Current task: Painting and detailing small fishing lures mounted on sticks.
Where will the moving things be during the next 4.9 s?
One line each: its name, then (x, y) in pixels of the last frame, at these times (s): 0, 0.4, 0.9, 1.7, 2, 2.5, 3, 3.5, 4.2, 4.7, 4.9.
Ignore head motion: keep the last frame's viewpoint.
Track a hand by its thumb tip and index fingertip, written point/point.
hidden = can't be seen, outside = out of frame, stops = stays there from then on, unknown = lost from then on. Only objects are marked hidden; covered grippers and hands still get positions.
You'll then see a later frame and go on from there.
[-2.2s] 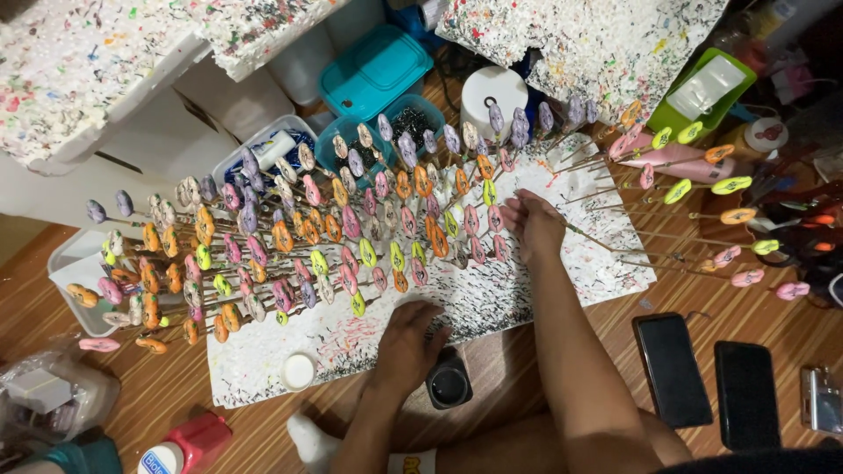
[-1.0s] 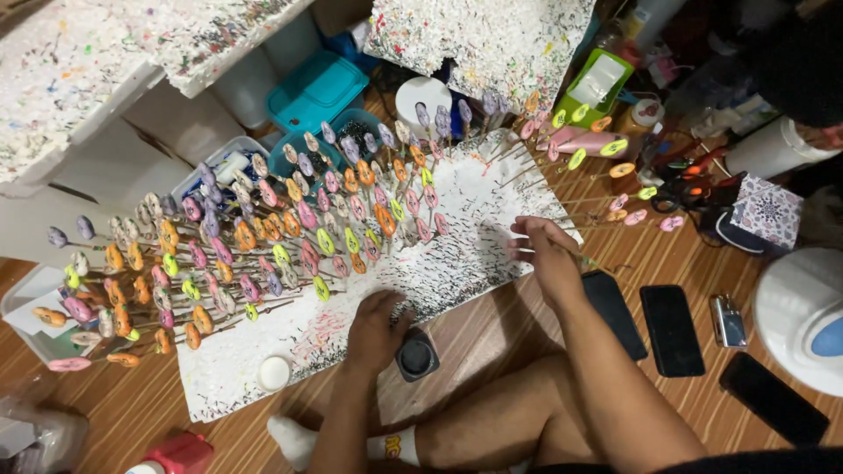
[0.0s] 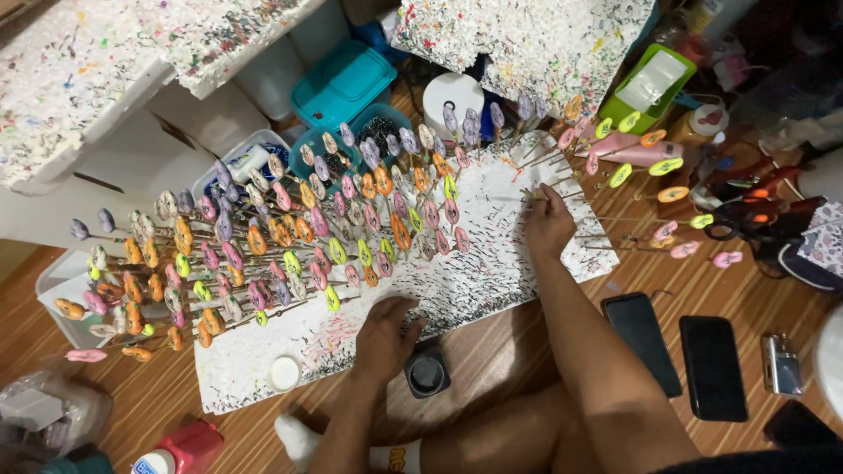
thin wooden paintbrush: (531, 219) (528, 223) (493, 264) (467, 273) (460, 275) (459, 276) (459, 276) (497, 252) (548, 253) (443, 357) (377, 438)
pink lure on a stick: (591, 163) (588, 180) (537, 179) (473, 198) (462, 200) (461, 206) (461, 206) (447, 194) stops
left hand: (422, 324)/(416, 305) (423, 325)/(418, 305) (425, 324)/(417, 305) (422, 323)/(416, 305) (422, 323)/(415, 306) (422, 323)/(415, 306) (419, 324)/(414, 307) (416, 328)/(412, 307) (395, 343)/(397, 316) outside/(248, 452) outside
right hand: (538, 195)/(540, 186) (544, 197)/(540, 189) (482, 215)/(480, 209) (465, 225)/(455, 220) (464, 227)/(452, 223) (464, 230)/(458, 233) (465, 230)/(455, 230) (485, 208)/(477, 201) (502, 228)/(491, 224) (397, 345)/(383, 338) (314, 440)/(298, 437)

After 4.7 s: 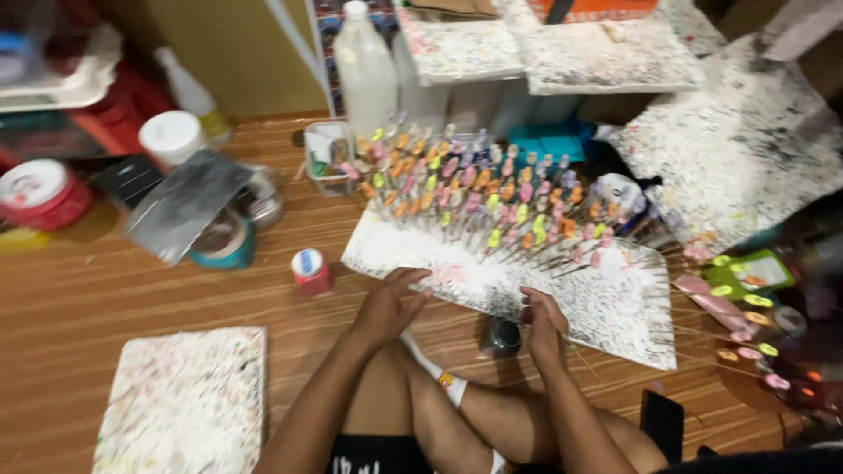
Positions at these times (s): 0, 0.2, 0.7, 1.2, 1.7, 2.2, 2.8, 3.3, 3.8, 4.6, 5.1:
thin wooden paintbrush: (558, 329) (495, 335) (339, 371) (342, 381) (352, 377) (463, 337) (560, 330) (554, 328) (550, 323) (549, 327) (608, 314)
pink lure on a stick: hidden outside outside outside outside (251, 342) (469, 231) (535, 236) (563, 207) (545, 225) (544, 241)
left hand: (426, 297)/(431, 272) (364, 326)/(364, 303) (269, 442)/(264, 429) outside outside/(213, 465) (302, 311)/(320, 311) (483, 251)/(490, 259) (516, 270)/(518, 278) (512, 265)/(521, 254) (514, 268)/(525, 259) (522, 277)/(530, 285)
right hand: (534, 298)/(522, 290) (454, 305)/(441, 297) (281, 378)/(270, 378) (288, 393)/(276, 396) (287, 378)/(273, 378) (405, 311)/(390, 304) (544, 315)/(528, 311) (524, 328)/(519, 324) (523, 319)/(522, 331) (523, 324)/(520, 322) (588, 304)/(579, 303)

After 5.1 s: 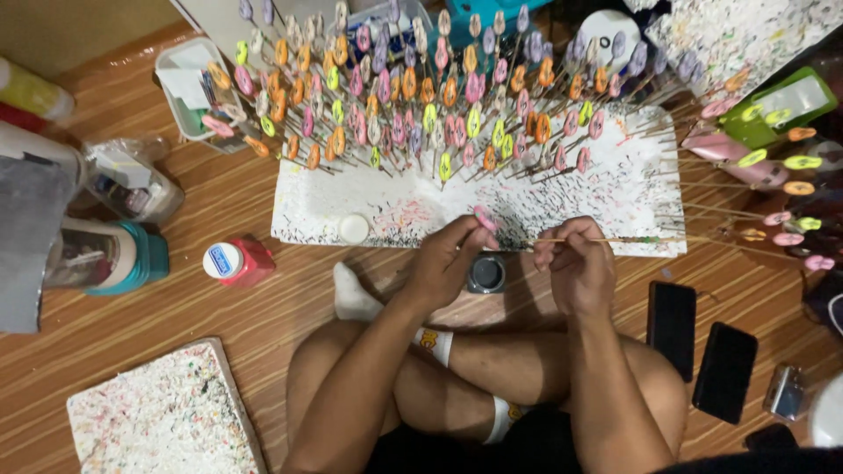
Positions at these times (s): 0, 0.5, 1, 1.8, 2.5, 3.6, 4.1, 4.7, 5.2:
thin wooden paintbrush: (606, 240) (621, 273) (628, 285) (628, 286) (548, 268) (606, 253) (616, 262) stops
pink lure on a stick: (485, 220) (492, 245) (494, 256) (494, 257) (474, 208) (500, 234) (502, 255) stops
left hand: (481, 235)/(495, 240) (495, 247)/(503, 260) (494, 257)/(502, 271) (496, 256)/(502, 271) (471, 220)/(488, 222) (487, 235)/(501, 227) (494, 248)/(507, 250) stops
right hand: (578, 233)/(565, 233) (544, 252)/(539, 245) (541, 260)/(538, 254) (539, 265)/(534, 264) (520, 279)/(512, 271) (571, 249)/(566, 247) (556, 265)/(550, 264) stops

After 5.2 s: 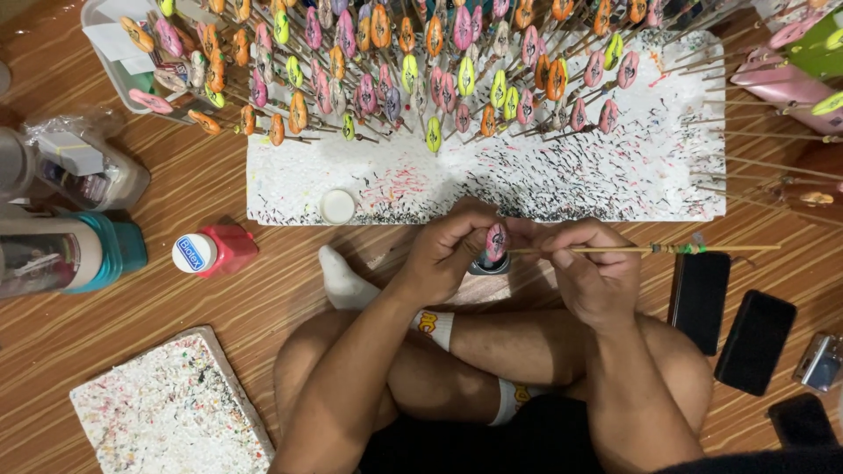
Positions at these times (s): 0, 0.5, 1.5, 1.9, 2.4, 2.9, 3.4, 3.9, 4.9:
thin wooden paintbrush: (639, 249) (630, 290) (659, 241) (672, 173) (648, 162) (637, 160) (621, 163) (619, 167) (615, 173)
pink lure on a stick: (495, 242) (496, 236) (679, 131) (703, 61) (663, 68) (641, 70) (623, 76) (625, 80) (627, 49)
left hand: (487, 229)/(502, 237) (492, 229)/(503, 227) (477, 211)/(471, 193) (466, 211)/(458, 195) (477, 215)/(463, 194) (478, 216)/(464, 196) (475, 217)/(462, 194) (473, 213)/(458, 197) (465, 219)/(453, 193)
right hand: (554, 254)/(548, 250) (566, 218)/(553, 207) (638, 164)/(641, 160) (672, 88)/(671, 84) (644, 91)/(652, 80) (628, 97)/(634, 83) (615, 106)/(620, 89) (612, 110)/(609, 107) (601, 132)/(604, 120)

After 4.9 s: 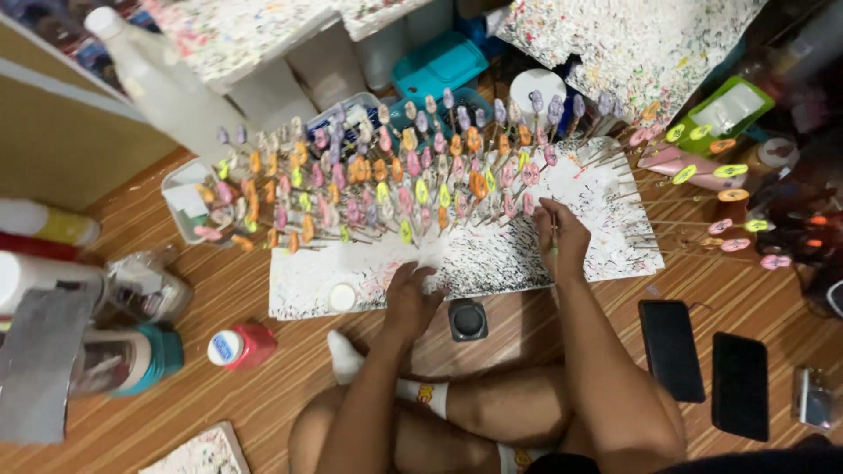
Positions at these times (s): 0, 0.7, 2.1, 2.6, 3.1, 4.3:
thin wooden paintbrush: (555, 241) (426, 352) (326, 451) (445, 368) (513, 305) (491, 303)
pink lure on a stick: hidden outside outside outside (277, 333) (382, 258)
left hand: (446, 294)/(433, 273) (288, 399)/(275, 377) outside (213, 442)/(226, 430) (342, 285)/(356, 278) (413, 292)/(418, 269)
right hand: (536, 212)/(536, 204) (386, 329)/(377, 321) (261, 463)/(247, 467) (391, 353)/(375, 349) (482, 299)/(471, 294) (473, 315)/(465, 307)

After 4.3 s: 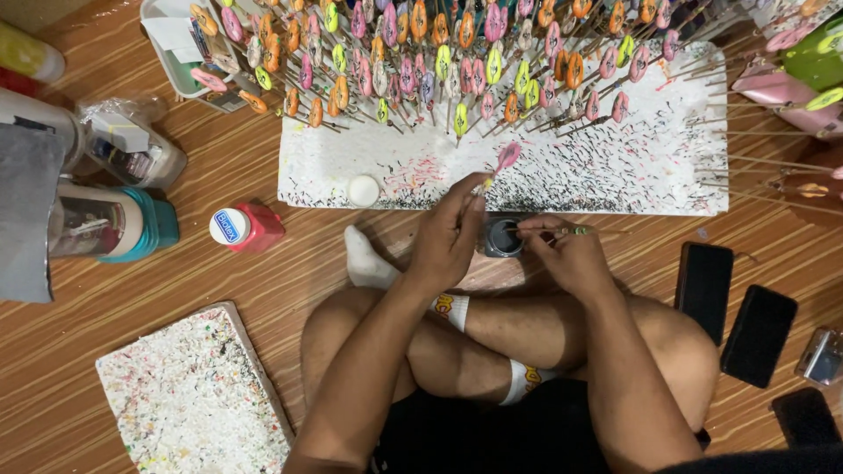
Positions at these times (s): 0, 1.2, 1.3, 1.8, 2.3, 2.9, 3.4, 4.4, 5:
thin wooden paintbrush: (553, 230) (640, 247) (640, 247) (640, 252) (642, 253) (629, 234) (561, 231) (628, 226) (613, 241)
pink lure on a stick: (508, 155) (502, 219) (502, 217) (501, 214) (504, 215) (471, 163) (470, 166) (503, 219) (501, 227)
left hand: (477, 204)/(490, 176) (495, 233)/(503, 239) (496, 232)/(502, 241) (493, 229)/(502, 238) (496, 230)/(502, 240) (457, 193)/(472, 187) (461, 193)/(471, 186) (493, 221)/(503, 221) (489, 227)/(501, 234)
right hand: (527, 240)/(520, 230) (549, 227)/(542, 223) (546, 228)/(539, 223) (544, 233)/(537, 230) (543, 233)/(538, 234) (557, 221)/(543, 218) (530, 241)/(522, 236) (582, 224)/(565, 224) (554, 251)/(547, 249)

